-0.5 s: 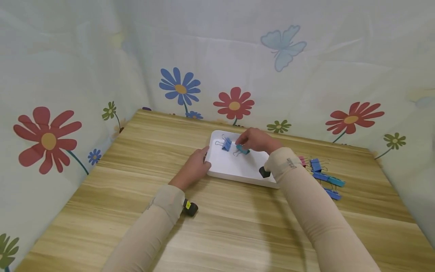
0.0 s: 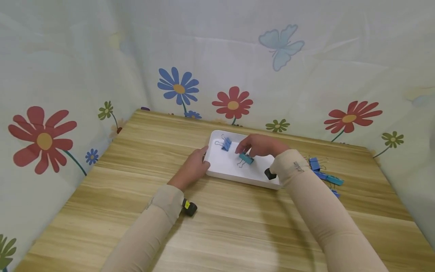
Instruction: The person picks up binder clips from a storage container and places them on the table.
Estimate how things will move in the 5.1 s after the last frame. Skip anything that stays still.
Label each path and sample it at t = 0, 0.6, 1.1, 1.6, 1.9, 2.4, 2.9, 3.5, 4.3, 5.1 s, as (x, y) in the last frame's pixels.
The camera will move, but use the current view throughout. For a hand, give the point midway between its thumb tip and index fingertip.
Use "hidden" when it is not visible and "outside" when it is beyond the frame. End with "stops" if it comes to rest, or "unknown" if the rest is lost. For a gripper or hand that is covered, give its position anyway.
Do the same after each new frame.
teal binder clip: (246, 159) (251, 161) (251, 160) (262, 151) (277, 143) (306, 143) (333, 152) (338, 164) (333, 167) (333, 168)
right hand: (245, 154) (248, 154) (256, 154) (270, 145) (286, 137) (317, 137) (343, 146) (347, 156) (342, 159) (344, 150)

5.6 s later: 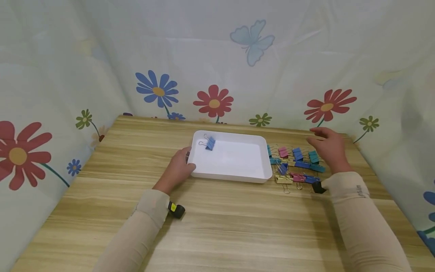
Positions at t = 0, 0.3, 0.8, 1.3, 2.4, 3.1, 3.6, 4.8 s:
blue binder clip: (211, 144) (211, 144) (211, 144) (211, 144) (211, 144) (210, 145) (208, 148) (239, 134)
right hand: (310, 133) (299, 133) (282, 131) (258, 128) (221, 128) (206, 137) (208, 139) (248, 128)

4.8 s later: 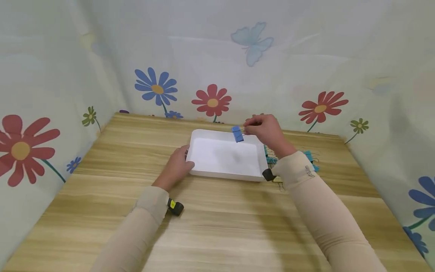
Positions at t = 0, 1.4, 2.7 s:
blue binder clip: (237, 134) (324, 168) (321, 180)
right hand: (246, 127) (335, 163) (331, 171)

